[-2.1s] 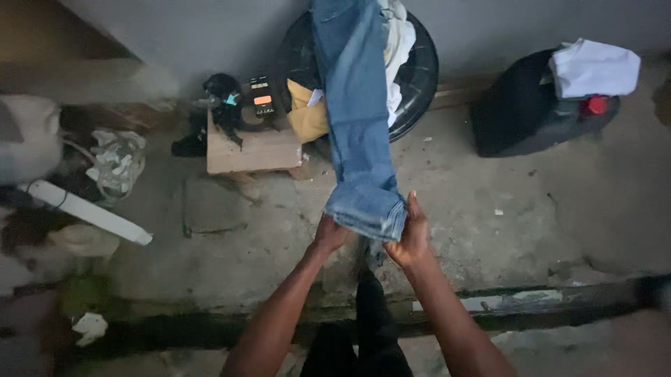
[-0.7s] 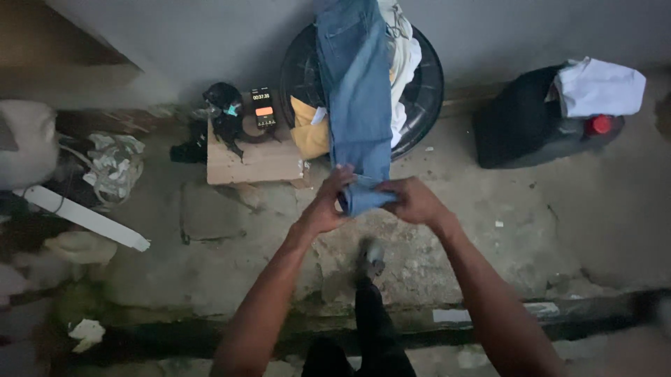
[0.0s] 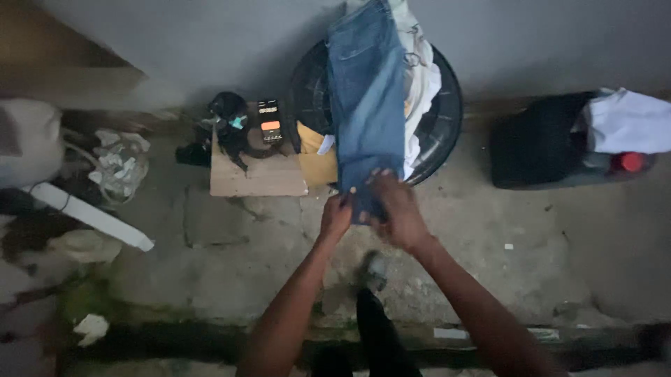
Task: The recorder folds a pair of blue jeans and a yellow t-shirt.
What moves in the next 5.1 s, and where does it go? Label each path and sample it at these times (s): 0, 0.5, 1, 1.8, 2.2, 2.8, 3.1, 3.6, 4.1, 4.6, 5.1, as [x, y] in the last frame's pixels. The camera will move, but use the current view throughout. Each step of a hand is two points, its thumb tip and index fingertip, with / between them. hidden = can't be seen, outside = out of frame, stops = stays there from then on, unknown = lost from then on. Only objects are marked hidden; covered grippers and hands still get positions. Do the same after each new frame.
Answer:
blue jeans: [367, 113] [367, 116] [372, 122] [366, 83] [362, 85] [366, 96] [366, 93] [360, 94] [358, 89] [361, 95] [352, 100]
left hand: [352, 188]/[350, 202] [356, 189]/[353, 198] [350, 186]/[352, 199] [345, 159]/[346, 142] [336, 112]/[339, 111] [333, 130]/[339, 136] [341, 145]/[341, 139] [342, 128]/[334, 131] [336, 131]/[332, 141] [326, 134]/[325, 147] [343, 148]/[334, 118]
right hand: [364, 217]/[372, 182] [402, 188]/[402, 181] [374, 233]/[377, 195] [377, 125]/[382, 101] [372, 117]/[373, 102] [375, 114]/[372, 106] [368, 93]/[372, 87] [376, 118]/[401, 108] [376, 126]/[392, 97] [369, 164]/[360, 135] [384, 136]/[386, 135]

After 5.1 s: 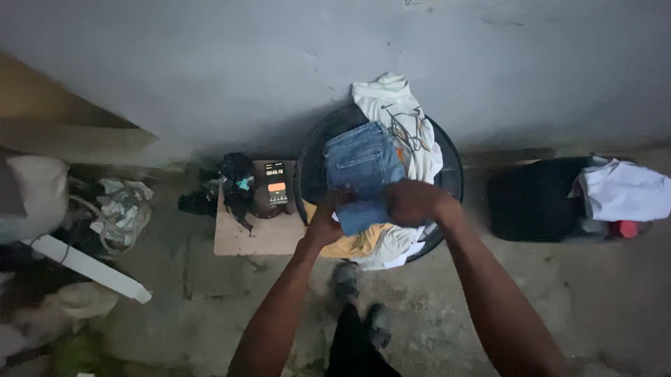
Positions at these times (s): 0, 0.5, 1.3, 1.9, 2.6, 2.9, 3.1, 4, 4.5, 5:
blue jeans: [364, 176] [360, 170] [358, 177] [351, 176] [357, 155] [358, 152] [366, 175] [374, 170] [421, 171] [510, 200]
left hand: [354, 218]/[345, 190] [331, 157]/[330, 175] [322, 146]/[320, 144] [320, 140]/[313, 143] [357, 164]/[354, 157] [394, 178]/[382, 161] [399, 191]/[393, 179] [350, 171]/[345, 165] [408, 176]/[403, 164] [537, 185]/[535, 189]
right hand: [396, 217]/[397, 212] [377, 149]/[386, 130] [378, 137]/[384, 137] [374, 142]/[372, 130] [363, 143]/[374, 130] [391, 157]/[381, 164] [395, 176]/[397, 169] [397, 174]/[390, 174] [463, 187]/[451, 178] [602, 230]/[585, 219]

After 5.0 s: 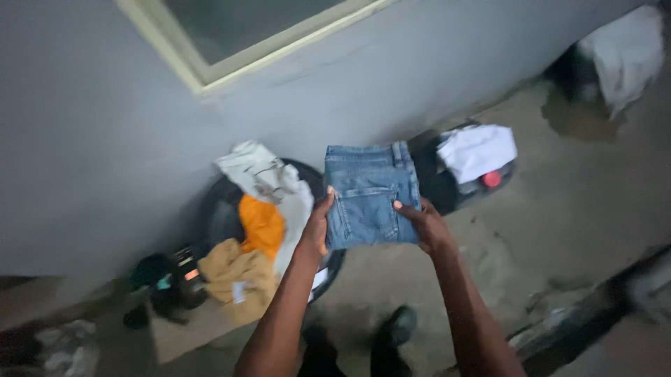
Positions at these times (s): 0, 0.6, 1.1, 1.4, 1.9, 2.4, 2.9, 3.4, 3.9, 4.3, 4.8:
blue jeans: [371, 196] [453, 174] [479, 150] [471, 154] [462, 148] [444, 146] stops
left hand: [334, 192]/[350, 190] [438, 166]/[440, 171] [473, 141]/[463, 148] [466, 149]/[459, 162] [474, 129]/[464, 121] [496, 111]/[476, 108] [504, 127]/[478, 118] [403, 261]/[378, 240] [245, 351]/[236, 320] [148, 315]/[154, 284] [135, 263]/[162, 240]
right hand: [397, 206]/[395, 198] [505, 164]/[505, 155] [525, 114]/[527, 123] [510, 120]/[511, 122] [484, 127]/[478, 113] [508, 102]/[497, 95] [521, 99]/[501, 95] [408, 211]/[386, 210] [255, 284]/[242, 276] [172, 253]/[167, 252] [182, 238]/[190, 228]

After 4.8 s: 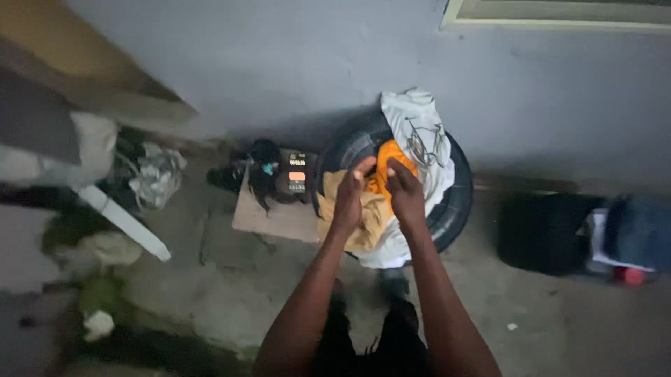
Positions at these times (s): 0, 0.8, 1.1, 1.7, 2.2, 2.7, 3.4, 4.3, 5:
yellow t-shirt: [354, 213] [336, 196] [344, 200] [370, 221] [392, 235] [395, 268] [381, 281] [363, 235] [411, 220]
left hand: [357, 169]/[370, 157] [323, 191]/[335, 192] [327, 189]/[339, 185] [352, 209]/[358, 212] [374, 224]/[374, 217] [369, 255]/[369, 250] [354, 288]/[357, 256] [334, 221]/[328, 210] [367, 199]/[358, 196]
right hand: [389, 167]/[390, 159] [341, 204]/[340, 197] [367, 198]/[349, 197] [403, 214]/[390, 201] [402, 245]/[401, 243] [447, 277]/[449, 285] [449, 269]/[445, 257] [425, 233]/[418, 238] [486, 207]/[480, 220]

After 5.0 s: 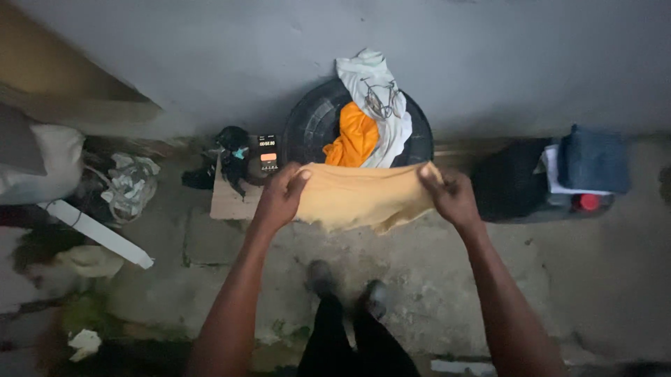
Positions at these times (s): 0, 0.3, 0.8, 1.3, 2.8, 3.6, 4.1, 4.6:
yellow t-shirt: [362, 196] [348, 209] [354, 212] [369, 213] [360, 181] [350, 147] [355, 151] [356, 161]
left hand: [308, 173]/[303, 174] [316, 163]/[315, 159] [360, 183]/[373, 174] [376, 213]/[370, 194] [292, 165]/[288, 164] [302, 86]/[285, 98] [329, 117]/[327, 100] [418, 126]/[422, 116]
right hand: [422, 170]/[422, 186] [376, 237]/[368, 226] [366, 200]/[361, 170] [371, 187]/[371, 187] [421, 148]/[428, 157] [399, 73]/[405, 71] [416, 97]/[423, 85] [436, 142]/[449, 136]

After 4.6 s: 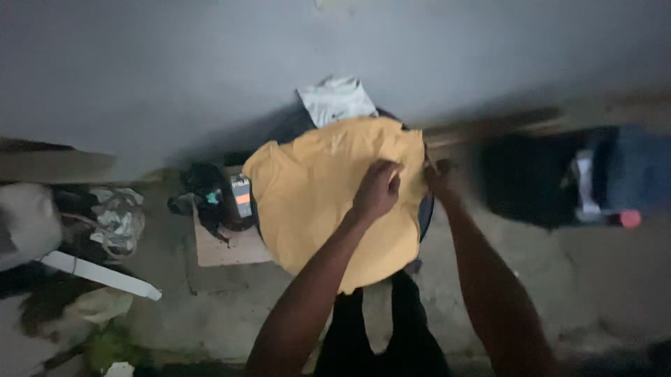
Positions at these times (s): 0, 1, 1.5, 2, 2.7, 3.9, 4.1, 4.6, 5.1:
left hand: [397, 168]/[401, 157] [402, 165]/[399, 152] [383, 150]/[367, 139] [380, 168]/[384, 149] [249, 173]/[244, 167] [253, 209]/[253, 193] [236, 198]/[240, 200] [238, 194]/[249, 192] [241, 199]/[233, 192]
right hand: [423, 156]/[438, 146] [429, 171]/[432, 156] [425, 158]/[420, 150] [392, 196]/[396, 190] [278, 175]/[279, 172] [275, 184]/[275, 165] [278, 190]/[275, 167] [276, 187]/[270, 169] [279, 181]/[276, 169]

